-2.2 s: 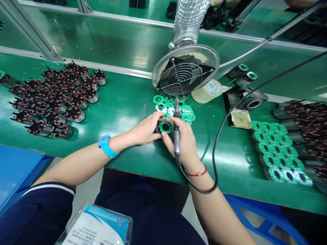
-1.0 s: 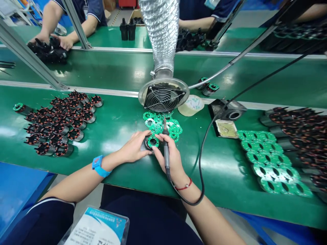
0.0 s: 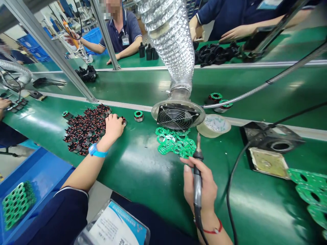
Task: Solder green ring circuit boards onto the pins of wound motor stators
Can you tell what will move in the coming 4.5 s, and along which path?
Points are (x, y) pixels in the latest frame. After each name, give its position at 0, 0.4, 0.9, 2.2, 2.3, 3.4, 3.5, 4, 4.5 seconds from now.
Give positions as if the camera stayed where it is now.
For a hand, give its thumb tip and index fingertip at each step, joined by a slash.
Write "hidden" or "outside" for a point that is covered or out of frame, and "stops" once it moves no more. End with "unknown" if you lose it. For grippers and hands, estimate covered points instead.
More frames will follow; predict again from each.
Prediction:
soldering iron: (197, 180) (179, 174) (164, 172) (200, 197) (202, 201) (203, 200) (203, 199) (200, 202) (188, 198)
wound motor stator: (122, 122) (143, 154) (147, 160) (151, 159) (153, 161) (155, 159) (155, 159) (155, 161) (156, 161)
left hand: (124, 125)/(122, 123) (139, 163)/(142, 153) (143, 166)/(151, 152) (154, 167)/(160, 155) (156, 169)/(161, 157) (157, 167)/(162, 154) stops
right hand: (185, 167)/(187, 158) (169, 168)/(168, 160) (153, 172)/(155, 160) (184, 184)/(187, 176) (187, 187)/(188, 180) (187, 184)/(185, 178) (187, 184)/(185, 178) (182, 186)/(181, 179) (175, 184)/(176, 173)

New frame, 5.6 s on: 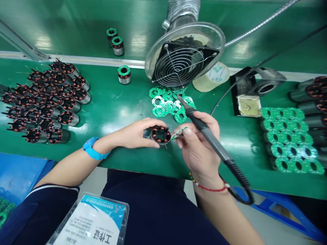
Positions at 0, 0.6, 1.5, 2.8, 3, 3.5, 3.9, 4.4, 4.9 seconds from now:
soldering iron: (207, 133) (175, 134) (183, 133) (168, 134) (174, 136) (180, 139) (182, 141) (170, 133) (170, 137)
wound motor stator: (159, 135) (159, 130) (161, 128) (159, 128) (160, 128) (159, 131) (159, 129) (157, 127) (157, 128)
green ring circuit board: (179, 133) (167, 131) (169, 128) (161, 127) (163, 128) (160, 130) (160, 128) stops
left hand: (160, 147)/(168, 130) (150, 133)/(153, 125) (150, 128)/(162, 118) (157, 134)/(157, 126) (155, 134)/(161, 124) (163, 135)/(169, 126) (163, 133)/(171, 124) (147, 130)/(148, 126) (154, 124)/(152, 126)
right hand: (183, 129)/(194, 115) (160, 138)/(163, 124) (164, 134)/(171, 117) (160, 132)/(162, 117) (161, 134)/(165, 119) (168, 134)/(175, 121) (168, 135)/(174, 125) (160, 132)/(159, 118) (158, 133)/(158, 121)

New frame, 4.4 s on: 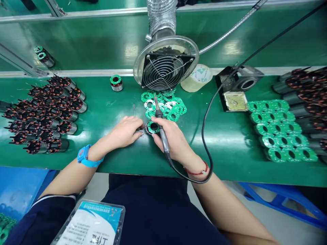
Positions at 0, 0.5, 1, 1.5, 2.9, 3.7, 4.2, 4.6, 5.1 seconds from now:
soldering iron: (163, 133) (162, 138) (190, 146) (188, 145) (162, 137) (193, 140) (191, 140) (190, 140) (162, 135)
left hand: (142, 133)/(143, 129) (148, 127)/(146, 128) (142, 125)/(141, 128) (141, 125)/(141, 128) (149, 125)/(149, 126) (147, 124)/(145, 126) (144, 126)/(144, 128) (145, 125)/(143, 128) (145, 123)/(142, 122)
right hand: (154, 133)/(151, 121) (152, 134)/(150, 123) (171, 141)/(170, 135) (172, 141)/(171, 133) (152, 135)/(149, 122) (180, 135)/(178, 126) (180, 137)/(174, 130) (179, 136)/(174, 130) (153, 134)/(149, 118)

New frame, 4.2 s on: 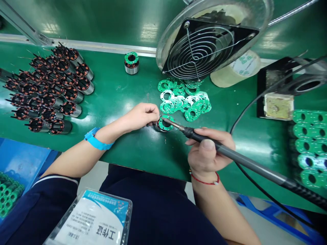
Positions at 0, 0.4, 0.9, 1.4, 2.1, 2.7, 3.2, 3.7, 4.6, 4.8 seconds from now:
soldering iron: (220, 148) (219, 147) (177, 133) (186, 132) (188, 137) (197, 134) (181, 128) (224, 142) (228, 145) (225, 143)
left hand: (156, 119)/(156, 121) (156, 118)/(155, 121) (158, 116)/(155, 114) (158, 119)/(157, 121) (160, 114)/(157, 117) (161, 111)/(158, 115) stops
right hand: (204, 140)/(197, 131) (202, 140)/(197, 131) (166, 130)/(165, 111) (167, 130)/(177, 110) (175, 130)/(182, 109) (180, 126)/(189, 109) (166, 123)/(172, 103) (208, 136)/(203, 122) (213, 137)/(202, 126) (212, 137)/(201, 126)

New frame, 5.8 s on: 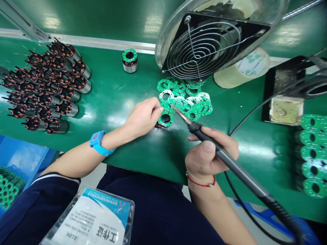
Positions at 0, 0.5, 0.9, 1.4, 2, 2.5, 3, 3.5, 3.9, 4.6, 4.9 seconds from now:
soldering iron: (220, 152) (186, 134) (180, 138) (178, 133) (181, 133) (183, 133) (208, 140) (217, 132) (230, 138) (216, 142) (213, 135)
wound stator with green board: (130, 61) (130, 61) (130, 61) (130, 61) (130, 61) (130, 61) (128, 54) outside outside stops
wound motor stator: (163, 120) (164, 120) (165, 121) (166, 120) (167, 120) (170, 121) (131, 67) outside (96, 16) stops
green ring circuit board: (166, 118) (165, 118) (166, 120) (168, 119) (169, 119) (172, 119) (132, 63) outside (92, 7) stops
wound motor stator: (82, 84) (82, 84) (82, 84) (82, 84) (82, 84) (82, 84) hidden hidden hidden (140, 119) (132, 112)
left hand: (159, 109)/(155, 114) (159, 116)/(164, 108) (165, 129)/(168, 111) (161, 127)/(171, 103) (163, 126)/(165, 112) (163, 128)/(168, 106) (132, 85)/(134, 68) (142, 25)/(138, 11) (86, 52)/(85, 52) (125, 118)/(133, 117) (130, 122)/(127, 106)
right hand: (203, 141)/(201, 129) (166, 127)/(182, 110) (171, 127)/(174, 117) (162, 127)/(172, 109) (164, 125)/(176, 111) (169, 124)/(184, 108) (192, 127)/(205, 110) (213, 118)/(214, 106) (218, 122)/(217, 109) (201, 128)/(201, 117) (196, 128)/(203, 117)

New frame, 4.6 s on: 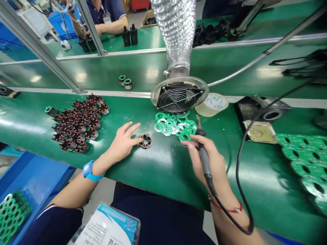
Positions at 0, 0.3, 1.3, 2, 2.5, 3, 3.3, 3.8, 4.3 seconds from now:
soldering iron: (204, 157) (203, 153) (210, 169) (214, 174) (214, 173) (214, 173) (208, 173) (195, 161) (181, 159)
wound motor stator: (146, 142) (140, 137) (158, 142) (159, 142) (160, 142) (160, 142) (160, 142) (159, 145) (157, 150)
left hand: (134, 140)/(140, 140) (138, 144)/(136, 131) (156, 149)/(163, 136) (158, 149)/(163, 136) (158, 149)/(164, 136) (158, 149)/(164, 137) (158, 149)/(164, 137) (162, 154)/(164, 139) (159, 160)/(167, 147)
right hand: (190, 146)/(190, 138) (190, 148)/(193, 139) (189, 158)/(188, 151) (193, 163)/(191, 158) (193, 163)/(191, 157) (194, 163)/(192, 157) (189, 161)/(192, 153) (178, 148)/(184, 138) (163, 156)/(172, 141)

